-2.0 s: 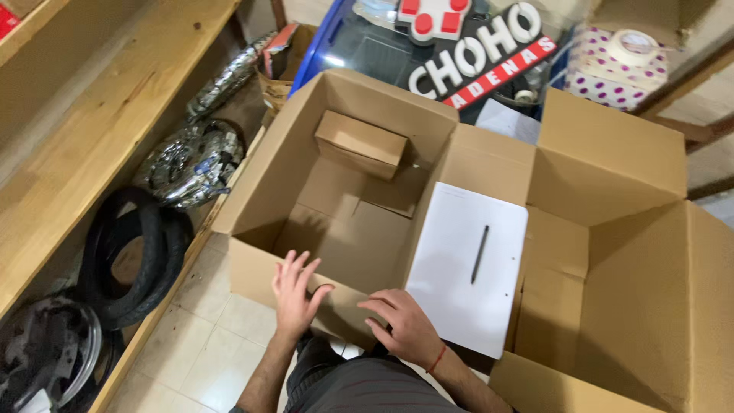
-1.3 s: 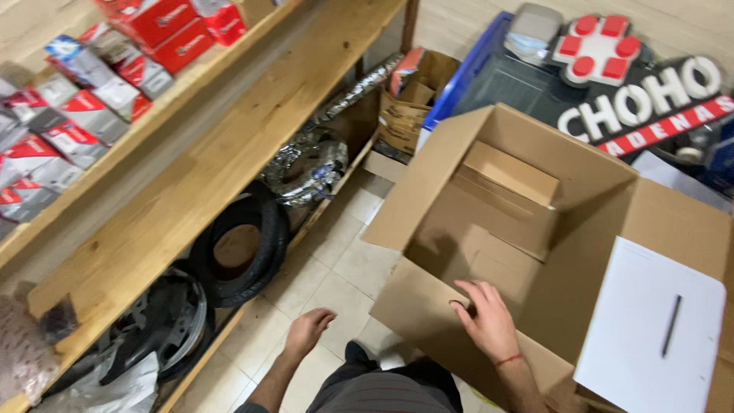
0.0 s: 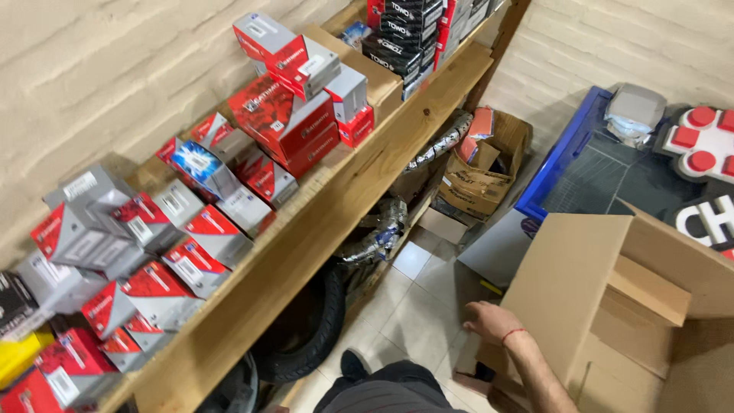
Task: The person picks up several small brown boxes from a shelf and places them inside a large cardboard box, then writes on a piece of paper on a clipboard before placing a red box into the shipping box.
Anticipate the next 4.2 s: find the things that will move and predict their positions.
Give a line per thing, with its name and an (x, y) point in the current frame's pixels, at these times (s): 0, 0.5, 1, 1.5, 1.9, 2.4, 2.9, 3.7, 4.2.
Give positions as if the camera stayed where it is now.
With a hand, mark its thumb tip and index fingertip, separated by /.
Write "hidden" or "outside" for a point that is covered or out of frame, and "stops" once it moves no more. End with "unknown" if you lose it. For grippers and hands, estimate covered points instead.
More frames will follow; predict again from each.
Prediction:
long brown cardboard box with barcode label: (361, 69) (361, 69) (361, 69) (361, 69) (361, 69) (342, 78) (356, 88) (387, 119) (437, 144)
left hand: (296, 384)/(297, 385) (289, 360)/(291, 368) (337, 301)/(339, 307) (392, 177)/(379, 164) (405, 143)/(368, 123) (401, 147)/(370, 130) (392, 155)/(386, 147) (374, 146)/(389, 144) (373, 146)/(405, 142)
right hand: (464, 324)/(466, 305) (388, 227)/(387, 214) (386, 171)/(382, 153) (398, 119)/(403, 94) (395, 123)/(397, 96) (395, 123)/(397, 103) (405, 93)/(405, 100) (432, 139)/(421, 133) (496, 153)/(468, 155)

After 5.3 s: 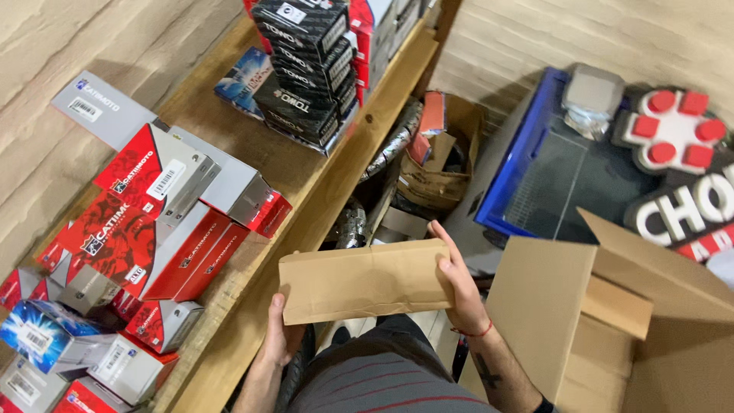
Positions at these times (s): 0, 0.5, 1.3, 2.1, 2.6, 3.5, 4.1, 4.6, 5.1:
long brown cardboard box with barcode label: (366, 282) (348, 335) outside outside outside outside outside outside outside
left hand: (277, 297)/(302, 270) (261, 312)/(284, 270) (427, 408)/(444, 366) outside outside outside outside outside outside
right hand: (440, 259)/(433, 226) (409, 377)/(449, 307) outside outside outside outside outside outside outside

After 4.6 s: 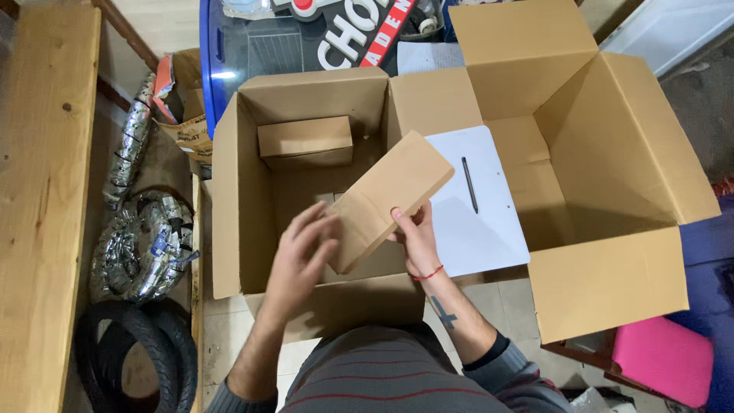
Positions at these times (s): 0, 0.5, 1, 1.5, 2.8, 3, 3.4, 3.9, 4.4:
long brown cardboard box with barcode label: (384, 201) (384, 192) (380, 197) (412, 228) (400, 240) (401, 238) (403, 238) (402, 236) (410, 240)
left hand: (336, 244)/(337, 216) (373, 244)/(376, 194) (352, 236)/(337, 190) (379, 252)/(379, 199) (384, 257)/(373, 212) (383, 257)/(374, 212) (386, 257)/(375, 211) (388, 256)/(375, 208) (379, 265)/(374, 207)
right hand: (394, 208)/(406, 198) (388, 230)/(402, 195) (392, 235)/(409, 181) (405, 236)/(407, 199) (398, 262)/(405, 209) (400, 262)/(406, 206) (402, 261)/(408, 206) (403, 255)/(406, 206) (405, 248)/(413, 203)

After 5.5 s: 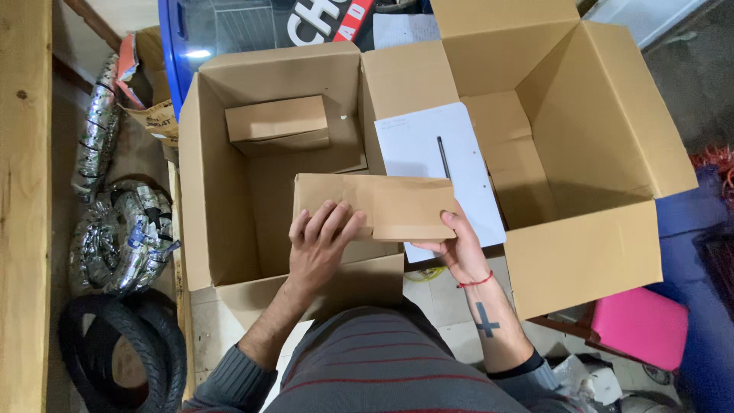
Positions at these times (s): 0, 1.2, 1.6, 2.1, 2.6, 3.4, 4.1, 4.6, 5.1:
long brown cardboard box with barcode label: (374, 208) (377, 249) (379, 251) (379, 254) (378, 251) (375, 249) stops
left hand: (346, 225)/(364, 215) (336, 296)/(332, 242) (341, 299)/(333, 247) (338, 305)/(334, 248) (305, 246)/(315, 226) (319, 252)/(298, 225) (331, 265)/(294, 222) stops
right hand: (444, 211)/(438, 189) (437, 247)/(441, 225) (438, 251)/(442, 222) (421, 285)/(445, 216) (421, 270)/(446, 217) (418, 268)/(440, 221) (418, 254)/(426, 216) (461, 234)/(434, 212) (442, 233)/(421, 208)

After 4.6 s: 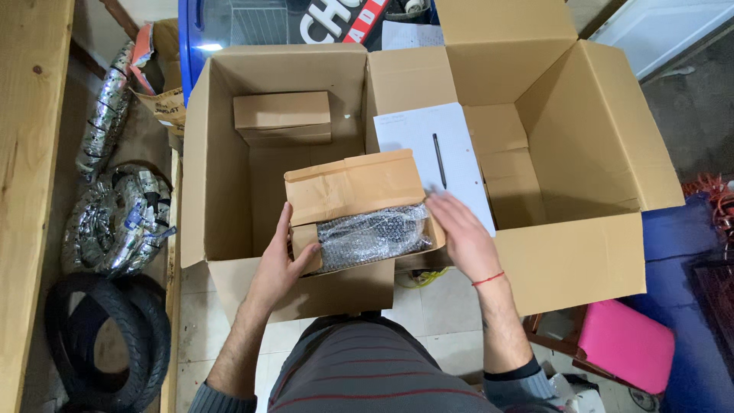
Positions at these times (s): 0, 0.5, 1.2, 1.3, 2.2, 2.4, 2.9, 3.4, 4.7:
left hand: (321, 244)/(287, 201) (320, 245)/(286, 202) (313, 249)/(308, 206) (288, 250)/(299, 212) (277, 248)/(266, 215) (276, 249)/(263, 220) (278, 237)/(291, 234) (304, 237)/(298, 207) (307, 240)/(292, 203)
right hand: (449, 225)/(424, 201) (431, 222)/(411, 196) (433, 226)/(415, 197) (434, 227)/(416, 197) (435, 226)/(416, 196) (435, 226)/(416, 196) (435, 225)/(417, 195) (432, 222)/(416, 194) (416, 214)/(424, 179)

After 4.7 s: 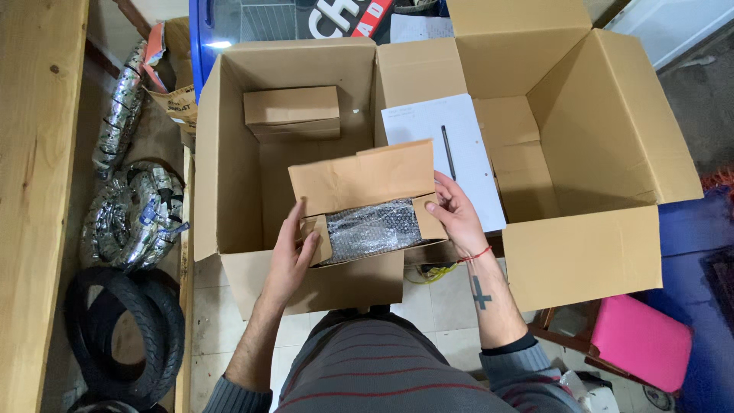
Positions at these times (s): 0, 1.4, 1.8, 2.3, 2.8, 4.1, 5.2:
left hand: (315, 233)/(301, 196) (296, 232)/(309, 214) (326, 265)/(320, 216) (326, 265)/(319, 217) (329, 258)/(323, 216) (343, 266)/(340, 204) (343, 259)/(346, 205)
right hand: (424, 207)/(432, 172) (451, 216)/(443, 206) (439, 234)/(435, 226) (438, 233)/(435, 225) (423, 249)/(431, 231) (409, 242)/(396, 229) (427, 257)/(446, 183)

